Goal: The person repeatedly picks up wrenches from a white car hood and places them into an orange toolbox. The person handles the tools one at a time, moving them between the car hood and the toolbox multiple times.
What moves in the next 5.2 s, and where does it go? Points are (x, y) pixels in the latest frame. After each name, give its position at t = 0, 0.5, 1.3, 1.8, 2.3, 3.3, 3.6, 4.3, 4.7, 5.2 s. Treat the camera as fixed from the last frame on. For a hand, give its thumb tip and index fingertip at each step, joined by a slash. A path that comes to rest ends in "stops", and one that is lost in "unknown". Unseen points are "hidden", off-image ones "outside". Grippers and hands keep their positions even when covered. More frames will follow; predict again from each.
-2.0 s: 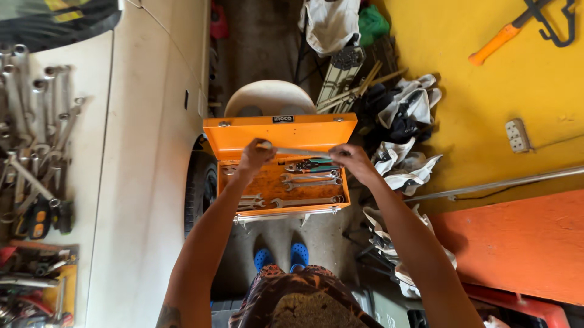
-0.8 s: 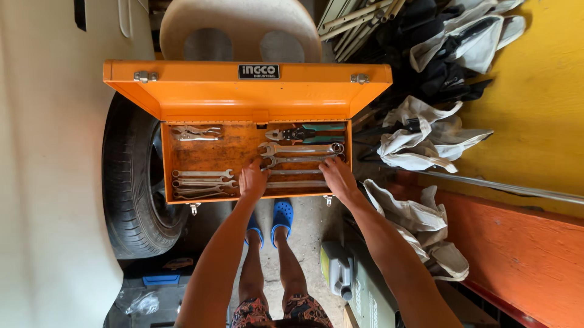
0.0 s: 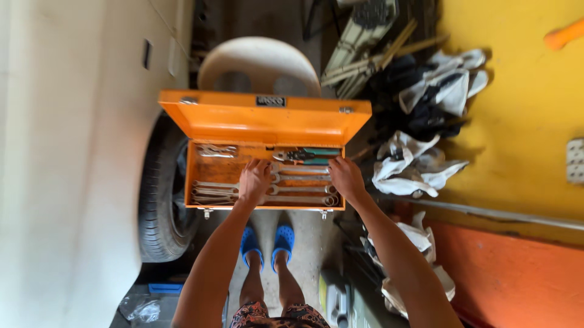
silver combination wrench: outside outside outside outside outside (33, 123) (122, 107) (288, 171) (323, 148) (309, 167)
left hand: (269, 167)/(268, 164) (179, 139)/(177, 135) outside outside outside (32, 99)/(29, 81) (129, 110)/(104, 48) (272, 173)/(258, 169) (273, 134)/(279, 134) (304, 150)/(312, 157)
right hand: (329, 169)/(330, 163) (250, 134)/(247, 123) outside outside outside (122, 141)/(135, 132) (163, 147)/(169, 143) (296, 148)/(287, 153) (365, 137)/(345, 140) (331, 171)/(308, 189)

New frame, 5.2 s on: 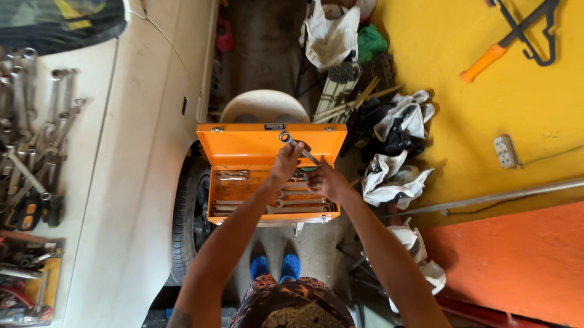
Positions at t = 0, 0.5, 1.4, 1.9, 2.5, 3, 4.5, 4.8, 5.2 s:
silver combination wrench: (306, 153) (305, 175) (309, 203) (301, 202) stops
silver combination wrench: (20, 102) (20, 102) (20, 102) (20, 102) (20, 102) (20, 102) (25, 96) (49, 91) (136, 73)
left hand: (301, 143)/(307, 150) (310, 180)/(306, 179) (292, 204)/(297, 198) (281, 192)/(282, 190) (184, 158)/(184, 158) (76, 174)/(76, 172) (39, 97)/(47, 102) (56, 85)/(71, 89) (143, 78)/(153, 84)
right hand: (321, 158)/(307, 174) (321, 170)/(319, 169) (326, 205)/(326, 201) (325, 194)/(325, 188) (224, 153)/(224, 150) (120, 160)/(121, 156) (72, 131)/(75, 125) (88, 121)/(91, 124) (174, 107)/(174, 109)

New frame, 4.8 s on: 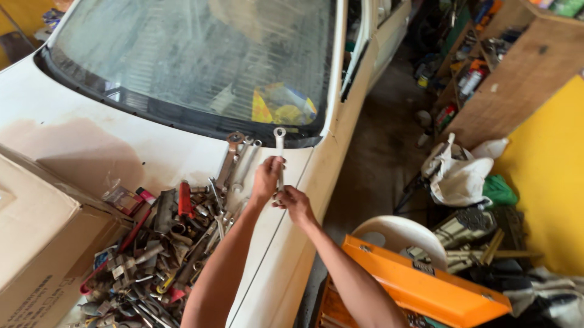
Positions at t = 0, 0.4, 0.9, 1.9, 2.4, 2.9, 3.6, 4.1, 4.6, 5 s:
silver combination wrench: (279, 164) (363, 181) (493, 300) outside outside outside outside stops
left hand: (281, 159)/(283, 163) (356, 182)/(355, 187) (461, 293)/(448, 287) (426, 314)/(428, 296) outside/(392, 325) outside (381, 327)/(378, 321) (376, 286)/(374, 283) (295, 263)/(294, 260) (243, 230)/(240, 225)
right hand: (280, 192)/(278, 194) (359, 211)/(355, 212) (495, 287)/(490, 283) outside outside outside outside (431, 303)/(430, 293) (363, 264)/(359, 253) (294, 229)/(291, 220)

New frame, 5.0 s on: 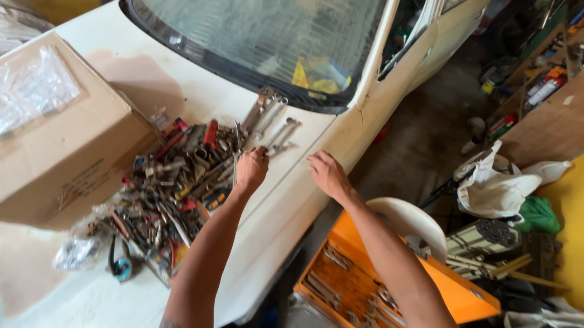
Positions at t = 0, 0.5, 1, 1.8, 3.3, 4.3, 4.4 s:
silver combination wrench: (271, 117) (271, 117) (271, 117) (343, 137) (442, 301) (375, 301) (373, 300)
left hand: (266, 156)/(265, 152) (264, 132)/(263, 134) (275, 127)/(275, 124) (331, 144)/(327, 144) (403, 282)/(409, 271) (353, 291)/(353, 280) (351, 289)/(350, 279)
right hand: (310, 166)/(309, 158) (289, 141)/(289, 136) (301, 141)/(300, 138) (364, 141)/(363, 141) (458, 323)/(464, 316) (395, 321)/(392, 310) (393, 320)/(392, 310)

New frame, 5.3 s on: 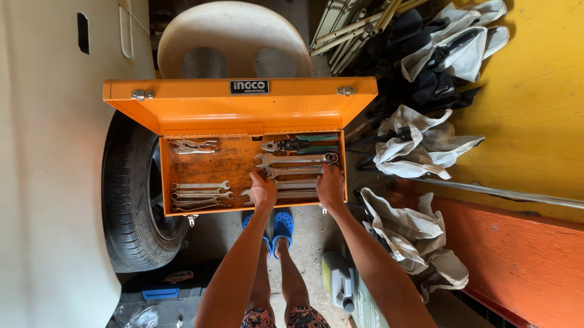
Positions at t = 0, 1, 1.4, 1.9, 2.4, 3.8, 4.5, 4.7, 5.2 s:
small silver combination wrench: outside outside outside outside outside outside outside outside (123, 180)
left hand: (267, 178)/(259, 172) (212, 191)/(188, 162) (6, 279)/outside outside outside outside outside outside (99, 154)/(118, 144)
right hand: (320, 177)/(323, 164) (264, 185)/(265, 143) (91, 257)/(35, 203) outside outside outside outside (34, 136)/(56, 129) (195, 177)/(212, 171)

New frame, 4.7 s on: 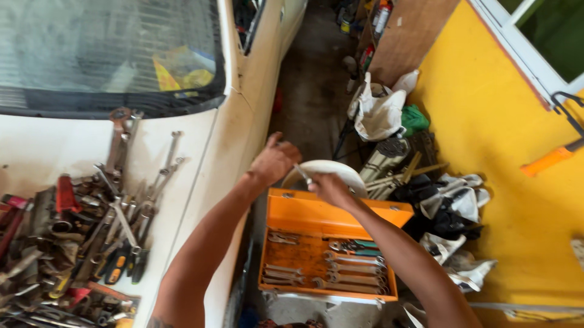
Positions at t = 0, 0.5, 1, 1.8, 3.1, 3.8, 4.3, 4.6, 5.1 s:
small silver combination wrench: (298, 170) (355, 203) (391, 196) (388, 226) (327, 235) (303, 240) stops
left hand: (292, 164)/(295, 161) (339, 194)/(342, 193) (363, 186)/(354, 178) (379, 215)/(379, 219) (305, 244)/(304, 244) (285, 248)/(287, 241) (288, 251)/(286, 249) (289, 249)/(288, 244) (328, 211)/(322, 203)
right hand: (310, 187)/(315, 186) (353, 218)/(359, 217) (397, 210)/(395, 211) (378, 242)/(377, 230) (336, 238)/(335, 240) (316, 253)/(314, 249) (316, 253)/(309, 249) (315, 250)/(311, 243) (337, 210)/(327, 206)

